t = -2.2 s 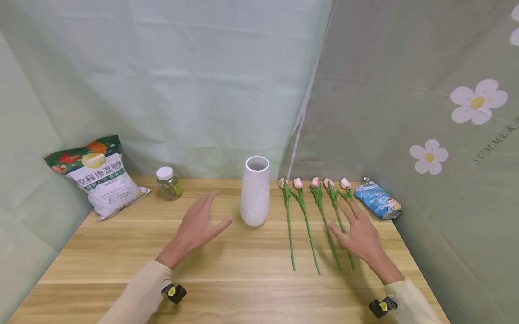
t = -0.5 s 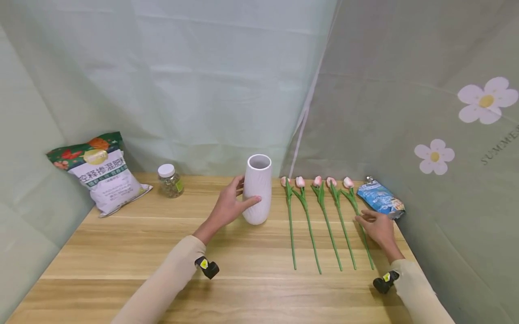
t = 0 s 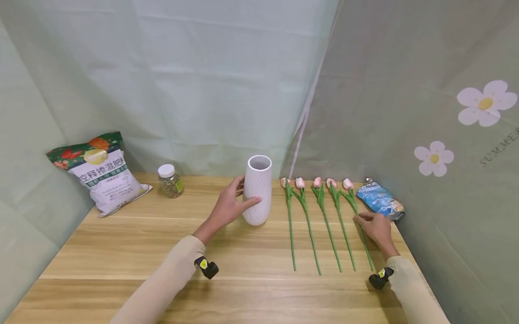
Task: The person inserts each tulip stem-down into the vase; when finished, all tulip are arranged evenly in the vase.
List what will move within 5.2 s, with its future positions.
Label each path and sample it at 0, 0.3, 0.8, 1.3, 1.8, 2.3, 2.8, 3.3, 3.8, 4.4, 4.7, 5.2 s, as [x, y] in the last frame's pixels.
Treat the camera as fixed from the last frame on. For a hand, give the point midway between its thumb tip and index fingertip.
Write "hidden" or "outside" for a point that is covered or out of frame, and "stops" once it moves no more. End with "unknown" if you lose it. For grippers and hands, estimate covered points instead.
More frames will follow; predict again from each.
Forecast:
pink tulip with green stem: [359, 222] [360, 222] [363, 222] [371, 212] [369, 196] [369, 176] [368, 163] [367, 152] [367, 140] [369, 122] [363, 114] [342, 115]
right hand: [349, 217] [350, 217] [353, 217] [363, 207] [360, 191] [358, 178] [355, 167] [349, 158] [347, 145] [346, 126] [339, 120] [321, 120]

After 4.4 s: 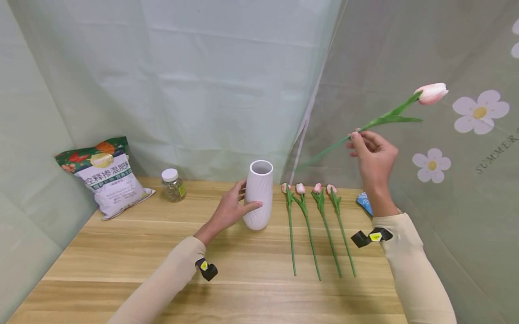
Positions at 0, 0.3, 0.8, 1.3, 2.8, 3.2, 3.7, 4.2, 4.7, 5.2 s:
pink tulip with green stem: [366, 128] [360, 120] [341, 121] [320, 133] [284, 155] [279, 158] [274, 160] [255, 162] stops
right hand: [345, 132] [338, 126] [320, 125] [304, 136] [267, 163] [266, 165] [262, 166] [262, 165] [279, 169] [305, 181]

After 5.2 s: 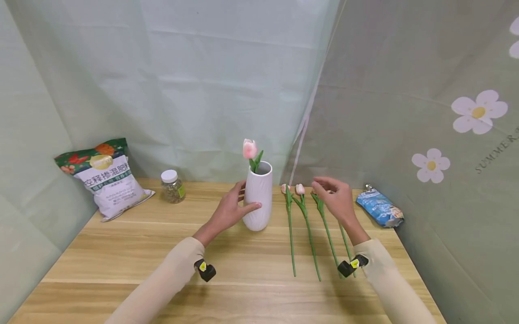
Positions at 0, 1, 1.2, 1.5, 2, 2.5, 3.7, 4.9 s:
pink tulip with green stem: [342, 229] [342, 229] [342, 229] [342, 229] [342, 231] [342, 229] [352, 223] [353, 182]
right hand: [305, 182] [333, 207] [335, 211] [335, 215] [332, 218] [331, 219] [341, 211] [340, 176]

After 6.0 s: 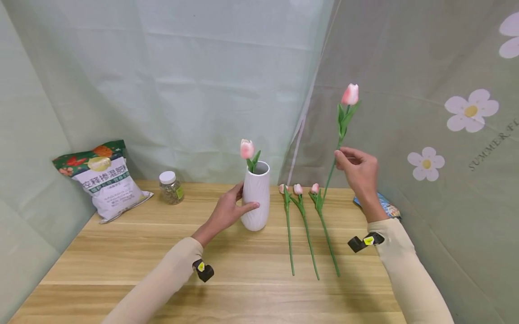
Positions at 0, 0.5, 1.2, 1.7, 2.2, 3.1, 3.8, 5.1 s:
pink tulip with green stem: [338, 147] [342, 135] [348, 117] [340, 112] [323, 120] [299, 139] [281, 152] [268, 161]
right hand: [329, 151] [328, 142] [331, 123] [322, 117] [306, 125] [282, 146] [265, 160] [258, 168]

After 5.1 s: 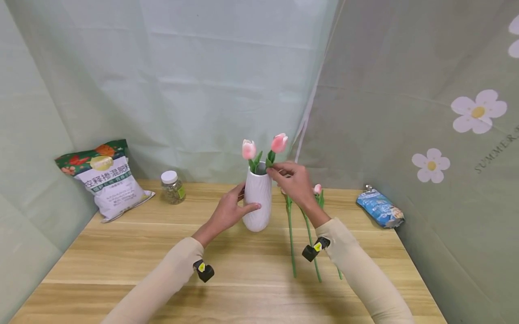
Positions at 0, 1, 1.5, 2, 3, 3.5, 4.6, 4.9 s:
pink tulip with green stem: [321, 200] [321, 200] [321, 200] [321, 200] [327, 229] [327, 229] [333, 226] [336, 215]
right hand: [260, 169] [296, 176] [314, 193] [318, 210] [317, 220] [316, 221] [323, 217] [326, 208]

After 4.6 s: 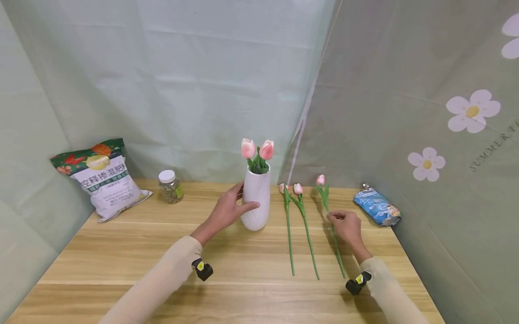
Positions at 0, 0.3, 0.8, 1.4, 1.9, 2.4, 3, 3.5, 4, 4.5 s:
pink tulip with green stem: [332, 224] [334, 213] [333, 189] [337, 167] [341, 154] [341, 138] [345, 125] [348, 117] [343, 117] [323, 128]
right hand: [321, 215] [324, 207] [324, 187] [329, 169] [331, 156] [328, 143] [328, 130] [331, 122] [324, 122] [306, 132]

